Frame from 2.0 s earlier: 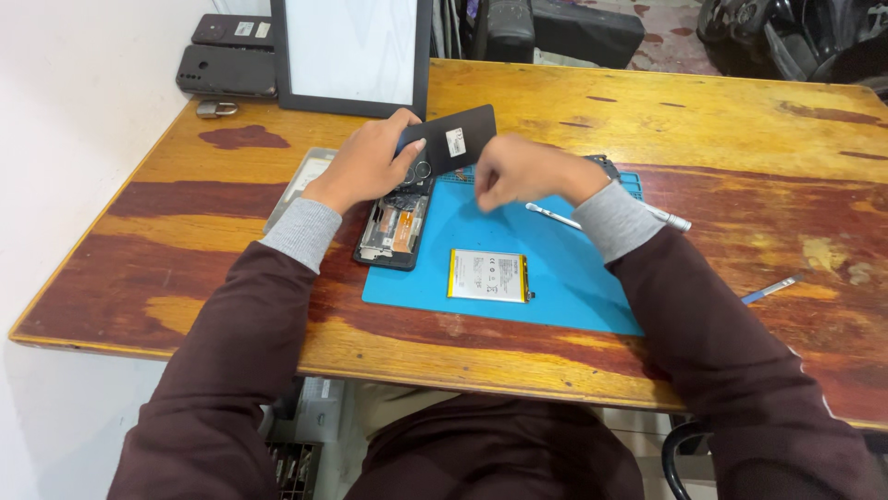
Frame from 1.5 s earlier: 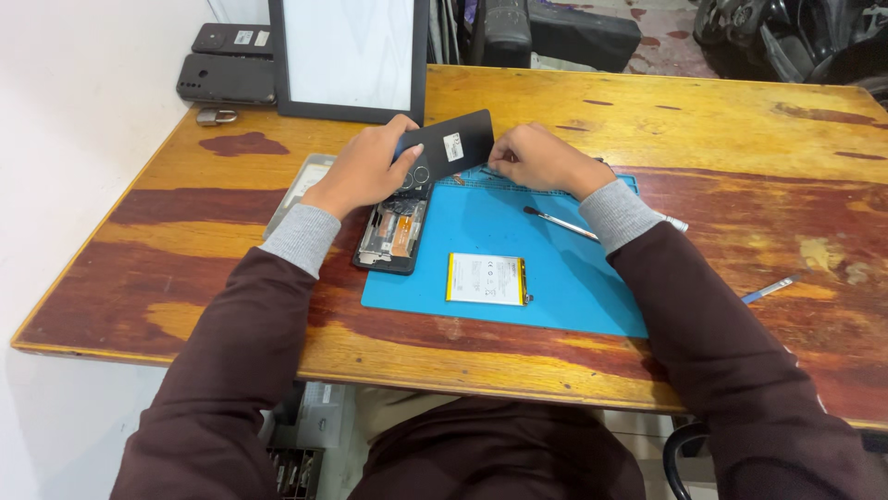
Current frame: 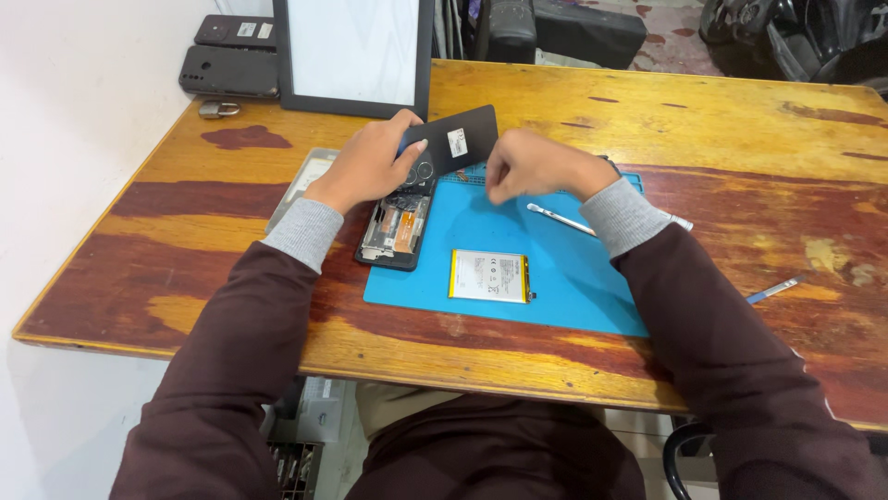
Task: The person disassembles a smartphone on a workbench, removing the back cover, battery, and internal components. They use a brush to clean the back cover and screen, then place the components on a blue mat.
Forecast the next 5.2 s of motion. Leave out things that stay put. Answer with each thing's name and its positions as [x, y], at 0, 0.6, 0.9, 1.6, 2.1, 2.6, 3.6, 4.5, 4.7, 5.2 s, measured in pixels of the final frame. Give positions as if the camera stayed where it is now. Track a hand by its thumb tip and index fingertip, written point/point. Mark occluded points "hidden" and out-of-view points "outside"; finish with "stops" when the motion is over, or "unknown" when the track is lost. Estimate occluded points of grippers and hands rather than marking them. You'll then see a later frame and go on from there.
dark phone back cover: [447, 143] [447, 144] [445, 143] [447, 146] [448, 144] [452, 144] [452, 137] [475, 161] [487, 164] [426, 130]
white phone battery with yellow edges: [488, 275] [488, 275] [488, 275] [545, 138] [472, 215] [461, 213] [497, 244] [511, 251] stops
left hand: [422, 145]/[417, 126] [422, 146]/[417, 129] [421, 145]/[416, 129] [421, 148]/[415, 130] [421, 144]/[417, 128] [425, 146]/[419, 129] [423, 130]/[421, 127] [450, 141]/[429, 144] [454, 121]/[421, 80] [423, 106]/[436, 91]
right hand: [496, 199]/[494, 190] [503, 169]/[500, 164] [488, 239]/[491, 209] [540, 152]/[548, 118] [494, 228]/[488, 215] [481, 214]/[479, 210] [492, 240]/[503, 206] [527, 164]/[523, 140] [520, 140]/[525, 145] [580, 195]/[592, 185]

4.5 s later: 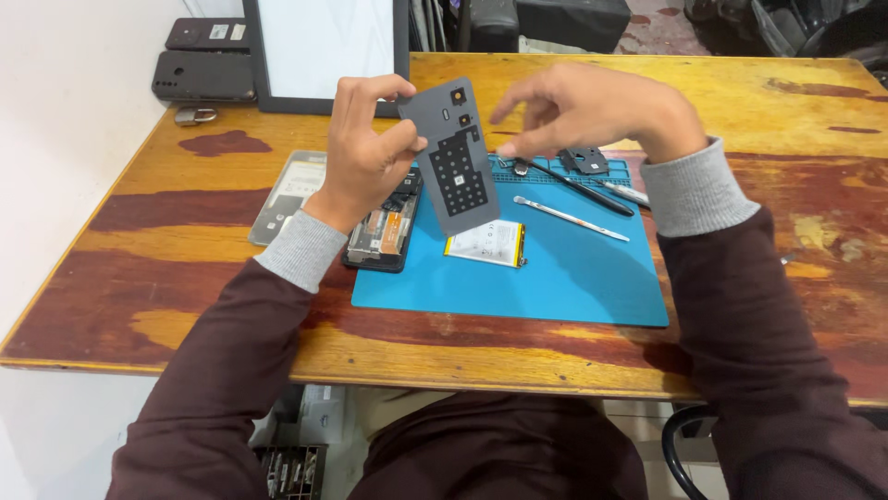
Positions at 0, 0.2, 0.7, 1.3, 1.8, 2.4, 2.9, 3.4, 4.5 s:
dark phone back cover: [451, 157] [462, 160] [398, 127] [441, 181] [438, 171] [435, 169] [405, 199] [409, 212] [414, 208]
black cleaning brush: hidden hidden [583, 192] [558, 136] [574, 72] [559, 51] [474, 163] [475, 139] [465, 138]
left hand: [424, 137]/[402, 142] [424, 117]/[385, 77] [393, 102]/[407, 86] [414, 110]/[476, 136] [402, 99]/[475, 120] [415, 98]/[450, 120] [401, 107]/[437, 181] [420, 123]/[437, 186] [405, 108]/[444, 174]
right hand: [505, 156]/[501, 132] [494, 133]/[501, 137] [566, 183]/[578, 172] [565, 139]/[561, 151] [574, 84]/[575, 80] [568, 59]/[593, 66] [487, 163]/[511, 154] [491, 143]/[513, 131] [471, 147]/[494, 156]

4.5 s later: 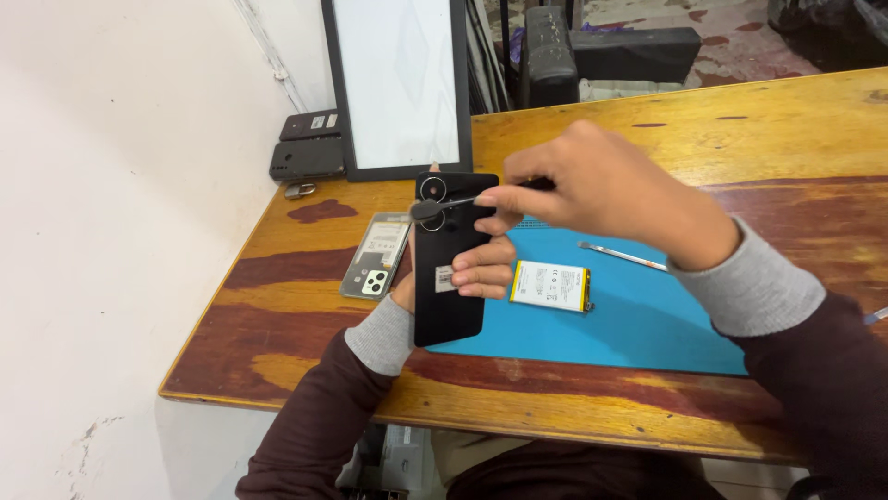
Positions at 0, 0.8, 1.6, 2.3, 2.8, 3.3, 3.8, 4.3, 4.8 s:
dark phone back cover: [451, 258] [447, 260] [448, 259] [447, 257] [452, 243] [462, 225] [469, 233] [468, 231] [458, 222]
black cleaning brush: [483, 200] [485, 205] [491, 203] [485, 190] [505, 170] [503, 177] [510, 203] [518, 181] [525, 153]
left hand: [439, 173]/[475, 227] [471, 210]/[474, 231] [455, 176]/[472, 233] [438, 168]/[467, 233] [389, 169]/[472, 214] [387, 162]/[490, 135] [405, 161]/[490, 136] [401, 159]/[484, 134] [389, 155]/[472, 126]
right hand: [493, 205]/[518, 208] [489, 213]/[521, 206] [502, 198]/[537, 190] [496, 194]/[530, 186] [510, 181]/[549, 172] [522, 190]/[559, 176] [520, 195]/[572, 187] [530, 183]/[581, 181] [540, 178]/[594, 181]

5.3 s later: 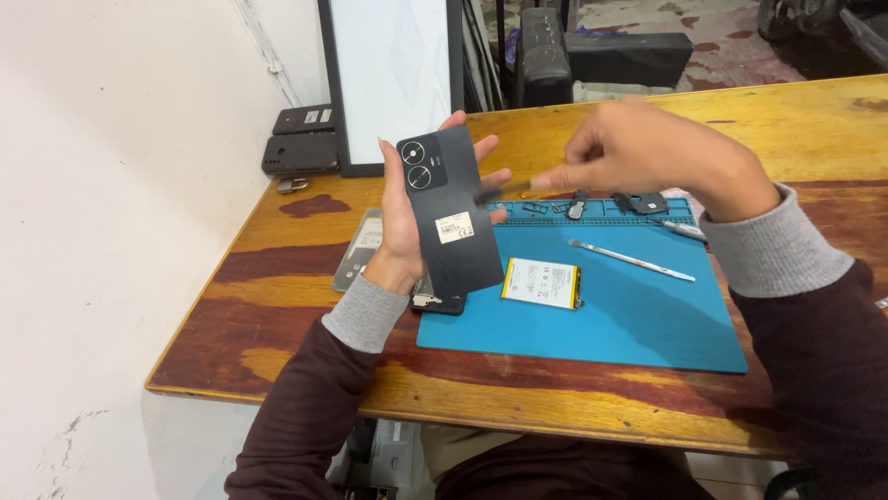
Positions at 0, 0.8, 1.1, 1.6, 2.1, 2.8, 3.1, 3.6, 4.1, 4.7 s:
dark phone back cover: [450, 211] [447, 206] [441, 206] [450, 213] [449, 212] [443, 206] [445, 207] [446, 209] [429, 198] [393, 183]
black cleaning brush: [530, 186] [493, 211] [508, 178] [500, 235] [478, 231] [521, 192] [519, 146] [480, 185] [480, 223] [598, 183]
left hand: [378, 143]/[460, 115] [375, 140]/[459, 112] [367, 143]/[449, 112] [389, 140]/[466, 115] [393, 139]/[468, 118] [380, 137]/[458, 112] [384, 138]/[460, 117] [389, 139]/[464, 113] [362, 144]/[430, 107] [392, 120]/[392, 126]
right hand: [544, 182]/[596, 178] [516, 226]/[563, 207] [518, 187]/[568, 172] [506, 220]/[557, 202] [489, 227]/[536, 208] [529, 176]/[578, 167] [528, 166]/[576, 160] [492, 203]/[539, 192] [485, 237]/[534, 206] [614, 181]/[635, 170]

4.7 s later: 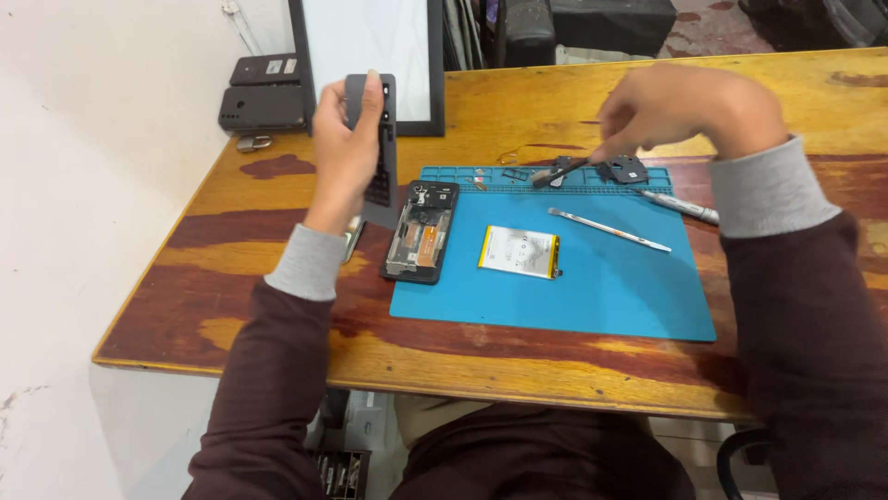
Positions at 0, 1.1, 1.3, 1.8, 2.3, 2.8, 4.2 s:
dark phone back cover: [375, 150] [244, 217] [258, 222] stops
black cleaning brush: [586, 161] [581, 153] [585, 146] [603, 164] [576, 194] [580, 205] [554, 207]
opened phone body: [422, 232] [422, 232] [422, 232] [427, 234] [429, 229] [423, 220] [442, 231]
left hand: [373, 83]/[372, 91] [294, 168]/[246, 153] [379, 162]/[332, 183] [454, 238]/[411, 229] [453, 233]/[409, 225] [446, 222]/[399, 216] [461, 247]/[420, 209]
right hand: [601, 160]/[623, 149] [624, 134]/[631, 118] [645, 134]/[656, 120] [632, 170]/[641, 161] [600, 199]/[608, 190] [602, 215]/[611, 207] [570, 220]/[577, 207]

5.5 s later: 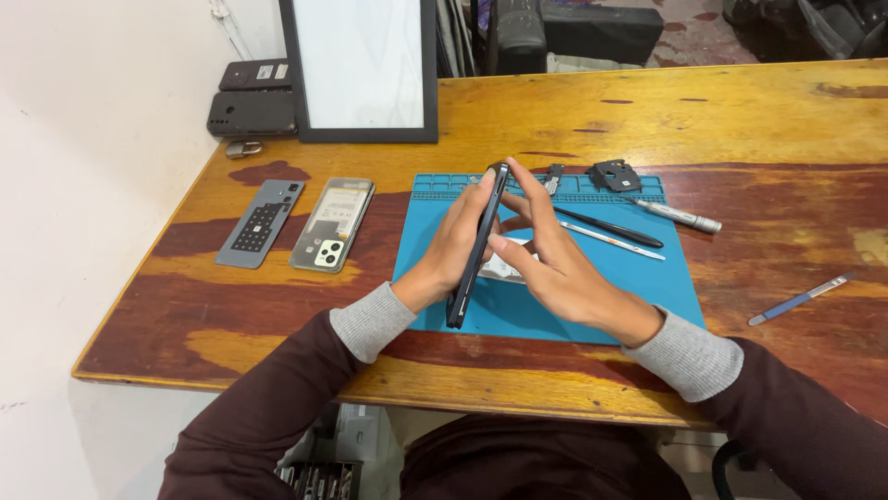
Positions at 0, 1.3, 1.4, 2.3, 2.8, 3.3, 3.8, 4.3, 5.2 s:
opened phone body: [477, 244] [491, 266] [492, 268] [498, 250] [507, 251] [507, 250] [503, 218] [443, 202] [448, 197]
left hand: [483, 175]/[494, 212] [497, 203]/[521, 190] [501, 205]/[521, 195] [514, 220]/[498, 195] [522, 267]/[507, 189] [524, 270]/[512, 183] [514, 222]/[507, 172] [409, 149]/[454, 159] [411, 139]/[438, 167]
right hand: [493, 242]/[512, 161] [540, 211]/[521, 199] [541, 210]/[522, 201] [544, 184]/[516, 182] [542, 184]/[520, 183] [538, 193]/[521, 183] [542, 179]/[551, 128] [482, 277]/[481, 243] [488, 280]/[477, 244]

